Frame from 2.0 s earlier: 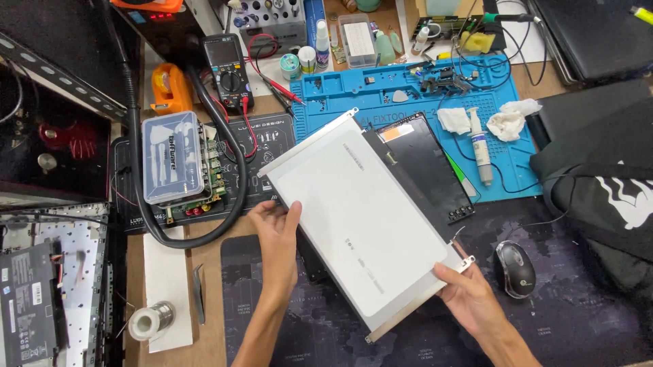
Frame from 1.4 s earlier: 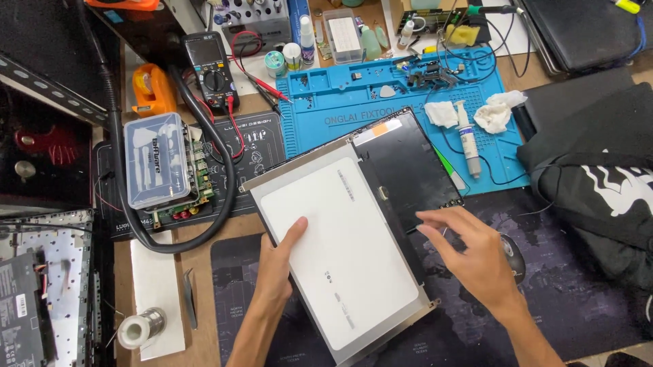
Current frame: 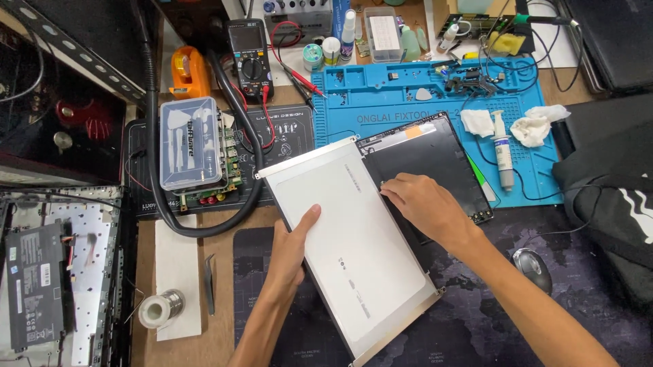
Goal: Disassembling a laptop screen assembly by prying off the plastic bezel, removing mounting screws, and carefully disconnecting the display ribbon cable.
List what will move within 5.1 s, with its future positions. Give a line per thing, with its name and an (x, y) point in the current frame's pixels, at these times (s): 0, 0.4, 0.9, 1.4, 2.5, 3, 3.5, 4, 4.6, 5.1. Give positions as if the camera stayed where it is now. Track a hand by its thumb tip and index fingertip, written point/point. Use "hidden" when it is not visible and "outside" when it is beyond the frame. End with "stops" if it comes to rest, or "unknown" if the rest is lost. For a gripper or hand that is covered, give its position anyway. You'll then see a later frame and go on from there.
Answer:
right hand: (388, 193)/(385, 194) (389, 196)/(387, 196) (389, 189)/(386, 191) (387, 195)/(391, 203) (388, 191)/(390, 195) (395, 194)/(399, 204) (399, 187)/(405, 205) (397, 196)/(398, 206) (388, 185)/(385, 188) (387, 193)/(390, 197)

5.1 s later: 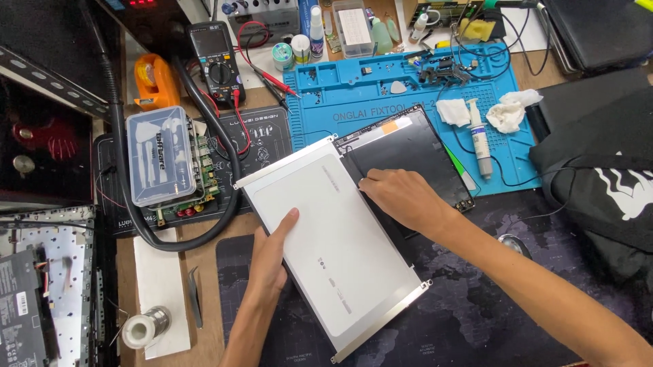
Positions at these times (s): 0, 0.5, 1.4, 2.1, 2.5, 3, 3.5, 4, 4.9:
left hand: (305, 199)/(285, 214) (296, 209)/(294, 203) (290, 207)/(280, 218) (298, 201)/(293, 205) (298, 202)/(291, 207) (298, 202)/(288, 210) (299, 202)/(293, 206) (299, 202)/(293, 204) (298, 202)/(289, 208)
right hand: (370, 190)/(374, 194) (381, 81)/(378, 76) (380, 39)/(383, 39) (386, 206)/(387, 204) (385, 210)/(380, 203) (382, 209)/(380, 204) (378, 210)/(378, 205) (381, 213)/(377, 198) (381, 222)/(371, 201)

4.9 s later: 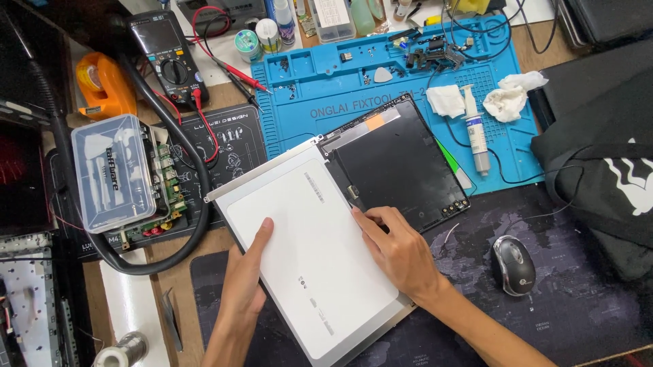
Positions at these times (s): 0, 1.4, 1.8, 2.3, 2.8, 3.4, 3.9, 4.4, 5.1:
small thin metal blade: (352, 206) (352, 207) (352, 205) (352, 205) (354, 201) (351, 204) (351, 203) (356, 202) (376, 181)
right hand: (366, 231)/(353, 209) (369, 228)/(355, 209) (372, 227)/(354, 210) (370, 225)/(354, 207) (372, 214)/(362, 199) (373, 222)/(358, 208) (377, 219)/(356, 207) (379, 218)/(360, 203) (393, 191)/(386, 181)

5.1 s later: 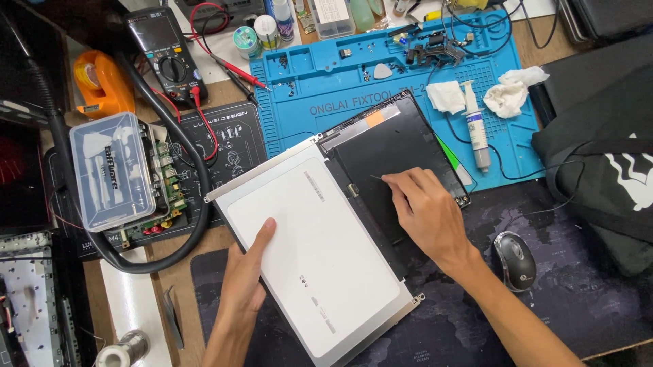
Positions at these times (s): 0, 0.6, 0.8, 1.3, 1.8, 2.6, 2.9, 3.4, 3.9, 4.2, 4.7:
right hand: (393, 187)/(386, 177) (371, 203)/(353, 197) (368, 200)/(356, 201) (365, 194)/(359, 204) (366, 194)/(364, 196) (367, 196)/(353, 199) (358, 198)/(351, 200) (354, 199)/(347, 198) (350, 203)/(344, 197) (349, 198)/(349, 193) (363, 189)/(364, 193)

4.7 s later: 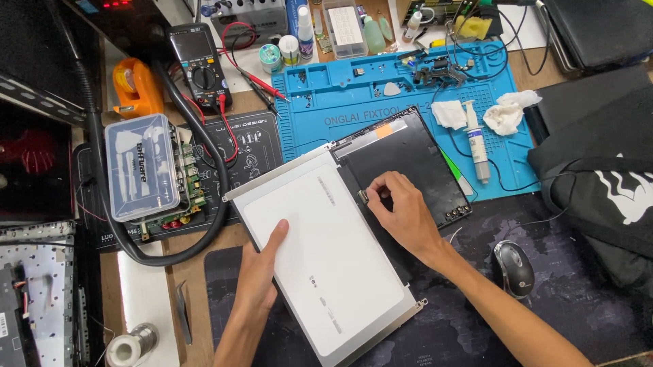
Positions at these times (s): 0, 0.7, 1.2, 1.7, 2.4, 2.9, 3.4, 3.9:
white-backed LCD panel with metal brackets: (324, 256) (324, 258) (325, 261) (326, 263) (325, 262) (325, 263) (325, 266) (324, 284)
small piece of clear tape: (363, 196) (369, 202) (368, 204) (370, 205) (369, 208) (369, 211) (371, 210) (403, 150)
left hand: (284, 223)/(279, 219) (282, 227)/(270, 232) (282, 229)/(268, 235) (281, 227)/(270, 233) (282, 228)/(270, 231) (284, 230)/(270, 233) (285, 230)/(277, 230) (296, 246)/(278, 246)
right hand: (371, 193)/(372, 197) (377, 197)/(363, 198) (368, 204)/(366, 202) (376, 200)/(370, 200) (370, 203)/(369, 203) (371, 204)/(371, 209) (374, 201)/(374, 207) (412, 143)/(408, 138)

